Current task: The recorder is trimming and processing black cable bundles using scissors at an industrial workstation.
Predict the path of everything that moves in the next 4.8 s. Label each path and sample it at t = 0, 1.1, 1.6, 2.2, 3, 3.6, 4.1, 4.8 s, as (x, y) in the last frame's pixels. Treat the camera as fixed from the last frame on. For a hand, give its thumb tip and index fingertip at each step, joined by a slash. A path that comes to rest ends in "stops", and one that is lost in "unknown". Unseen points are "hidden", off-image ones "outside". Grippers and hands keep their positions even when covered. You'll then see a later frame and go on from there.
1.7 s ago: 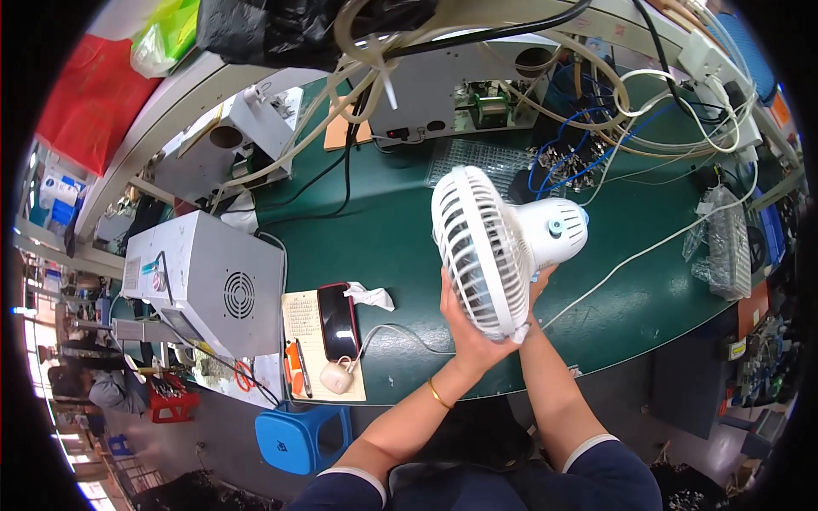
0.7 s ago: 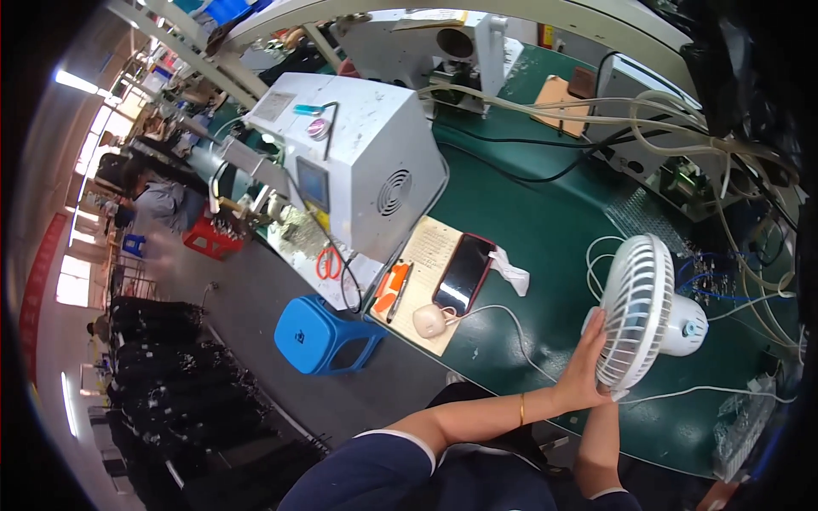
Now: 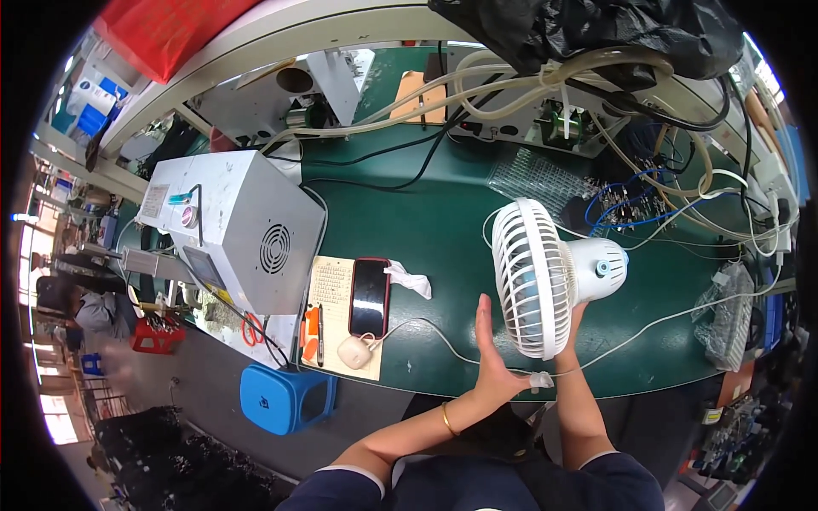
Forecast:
small white desk fan: (550, 275) (580, 263) stops
bunch of black cables with metal plugs: hidden (171, 324) (171, 324) (171, 324) (171, 324) (171, 324) (171, 324) (193, 329)
left hand: (553, 376)/(476, 308) (280, 438)/(281, 434) (249, 423)/(248, 418) (216, 368)/(215, 370) (193, 343)/(192, 342) (206, 332)/(206, 326) (215, 314)/(217, 305) (222, 326)/(225, 319)
right hand: (562, 296)/(586, 281) (461, 404)/(466, 391) (462, 399)/(464, 401) (352, 405)/(349, 405) (328, 430)/(325, 428) (343, 415)/(342, 414) (371, 385)/(379, 383) (388, 369)/(393, 369)

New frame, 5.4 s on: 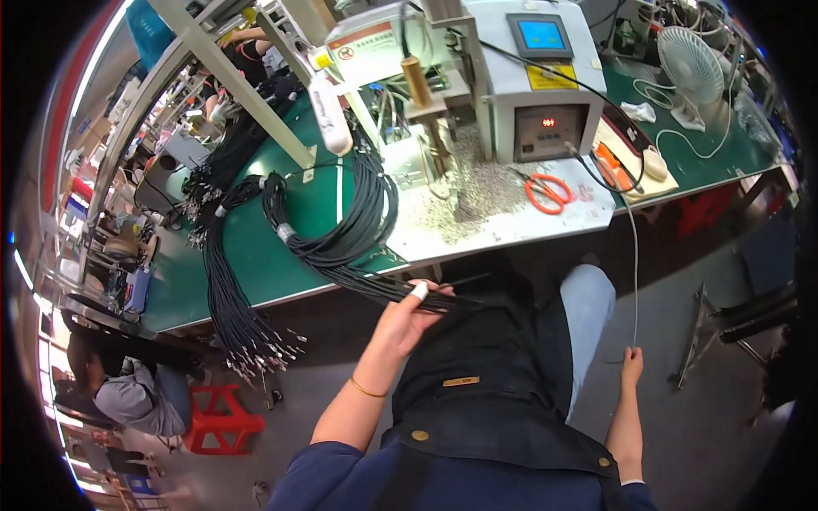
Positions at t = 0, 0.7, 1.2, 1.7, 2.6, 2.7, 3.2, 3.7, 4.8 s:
orange-handled scissors: (542, 189) (542, 189) (542, 189) (535, 189) (555, 205) (508, 241) (434, 237) (522, 237) (510, 290)
bunch of black cables with metal plugs: (381, 289) (356, 302) (353, 296) (264, 253) (198, 342) (210, 345) (242, 350) (313, 330) (369, 304)
thin grey cord: (635, 262) (626, 230) (626, 230) hidden hidden hidden hidden hidden hidden
left hand: (420, 284)/(434, 286) (379, 273)/(365, 244) (365, 240)/(359, 222) (200, 214)/(218, 212) (104, 287)/(106, 267) (129, 281)/(131, 267) (161, 268)/(169, 254) (243, 270)/(250, 258) (445, 306)/(453, 301)
right hand: (628, 346)/(629, 352) (619, 319)/(625, 309) (629, 305)/(631, 299) (565, 198)/(565, 186) (547, 217)/(548, 206) (499, 245)/(493, 241) (433, 226)/(428, 250) (516, 231)/(504, 236) (499, 277)/(490, 289)

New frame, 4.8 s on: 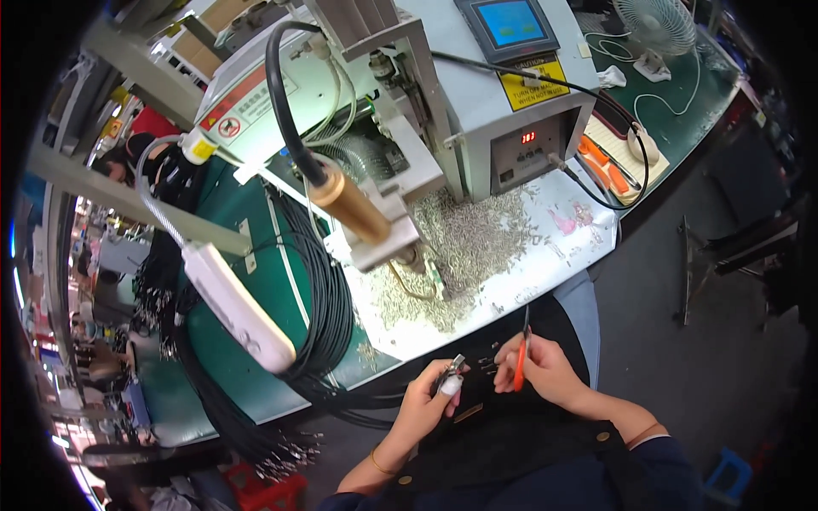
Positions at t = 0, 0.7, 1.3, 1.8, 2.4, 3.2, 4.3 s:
orange-handled scissors: (523, 354) (474, 381) (497, 354) (482, 384) (496, 383) stops
left hand: (457, 383)/(464, 373) (459, 374)/(467, 360) (451, 370)/(444, 359) (445, 371)/(441, 367) (449, 374)/(444, 364) (449, 375)/(440, 364) (445, 374)/(436, 360)
right hand: (508, 343)/(501, 354) (449, 379)/(433, 362) (467, 356)/(471, 364) (462, 368)/(459, 359) (482, 358)/(470, 349) (475, 360)/(465, 355) (468, 363)/(469, 355)

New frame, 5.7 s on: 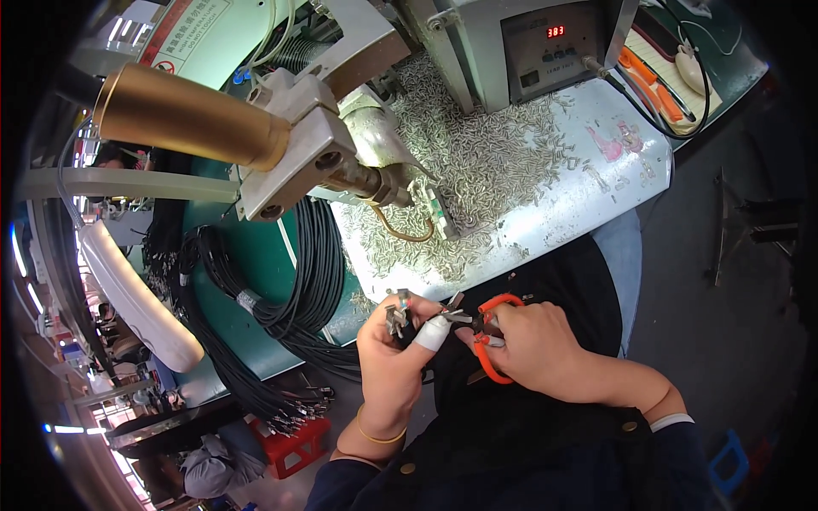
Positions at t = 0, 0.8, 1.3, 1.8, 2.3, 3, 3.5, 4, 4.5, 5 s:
orange-handled scissors: (487, 330) (464, 198) (466, 200) (468, 203) (496, 293) (519, 291) (512, 309) (526, 312) (500, 282) (504, 334)
bunch of black cables with metal plugs: (340, 360) (405, 328) (407, 320) (406, 324) (324, 352) (331, 357) (329, 352) (346, 355) (343, 356) (339, 356)
left hand: (441, 320)/(431, 306) (413, 232)/(410, 222) (411, 239)/(405, 228) (415, 240)/(410, 228) (430, 312)/(421, 300) (439, 322)/(428, 308) (438, 314)/(430, 304) (456, 309)/(461, 294) (447, 318)/(441, 311) (441, 316)/(435, 304)
right hand: (464, 337)/(497, 326) (440, 208)/(458, 214) (440, 215)/(458, 213) (444, 219)/(460, 219) (456, 300)/(464, 295) (463, 305)/(462, 293) (471, 324)/(481, 306) (483, 280)/(498, 271) (457, 289)/(481, 327) (483, 307)/(467, 288)

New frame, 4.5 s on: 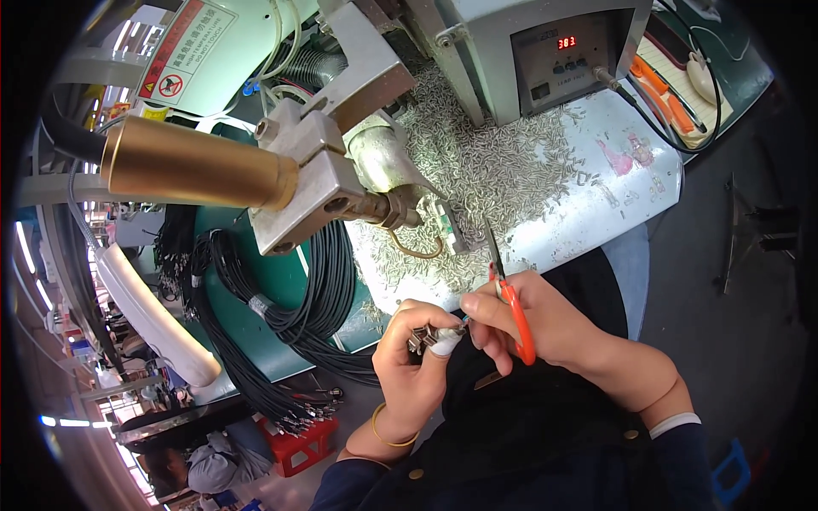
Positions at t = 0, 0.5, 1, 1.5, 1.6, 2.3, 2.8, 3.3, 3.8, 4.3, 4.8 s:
orange-handled scissors: (506, 296) (509, 347) (511, 357) (505, 363) (514, 352) (489, 329) (491, 231) (477, 222) (478, 222) (526, 300) (515, 280)
bunch of black cables with metal plugs: (351, 364) (348, 364) (348, 366) (353, 367) (353, 366) (346, 359) (424, 339) (418, 331) (417, 333) (339, 355) (349, 364)
left hand: (454, 329)/(448, 323) (448, 328)/(442, 316) (450, 330)/(441, 316) (455, 335)/(449, 325) (453, 329)/(446, 318) (447, 321)/(439, 308) (426, 242)/(424, 238) (423, 246)/(421, 236) (422, 247)/(419, 236) (424, 299)/(434, 284) (451, 336)/(454, 318)
right hand: (464, 303)/(486, 340) (490, 319)/(473, 301) (505, 330)/(480, 313) (491, 328)/(482, 319) (482, 330)/(478, 321) (471, 338)/(509, 339) (464, 240)/(480, 247) (454, 232)/(468, 232) (457, 235)/(467, 236) (480, 288)/(489, 277) (470, 296)/(482, 306)

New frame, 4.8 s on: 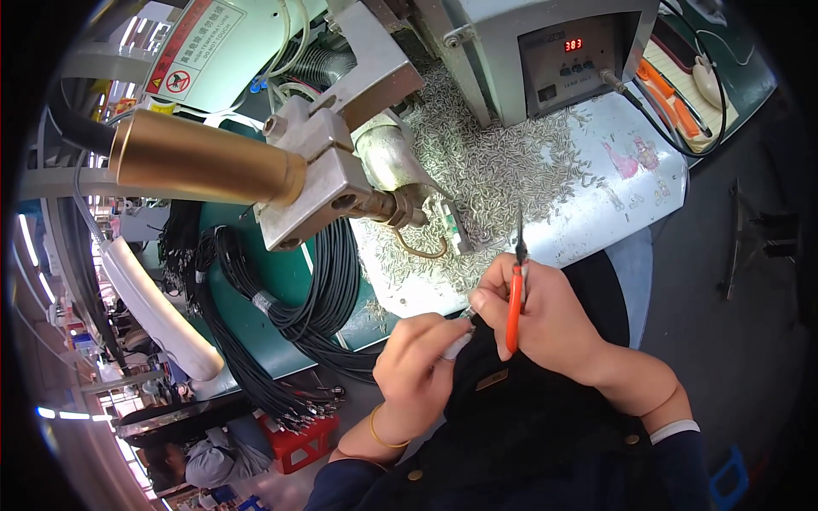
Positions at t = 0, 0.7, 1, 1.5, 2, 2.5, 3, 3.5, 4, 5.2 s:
orange-handled scissors: (518, 281) (503, 350) (516, 356) (514, 354) (502, 359) (512, 342) (512, 336) (514, 326) (492, 341) (480, 226)
bunch of black cables with metal plugs: (351, 363) (347, 362) (347, 362) (349, 361) (355, 362) (358, 361) (358, 361) (351, 361) (346, 360) (420, 332)
left hand: (454, 336)/(457, 318) (445, 318)/(444, 309) (441, 314)/(445, 301) (453, 328)/(449, 311) (461, 329)/(449, 317) (463, 331)/(449, 319) (461, 331)/(456, 322) (456, 330)/(440, 317) (452, 324)/(440, 316) (428, 249)/(422, 242)
right hand: (473, 297)/(485, 307) (481, 318)/(466, 301) (489, 324)/(473, 311) (489, 323)/(484, 304) (486, 315)/(487, 306) (483, 319)/(489, 312) (481, 321)/(486, 315) (481, 317)/(486, 318) (467, 357)/(506, 337) (454, 235)/(469, 232)

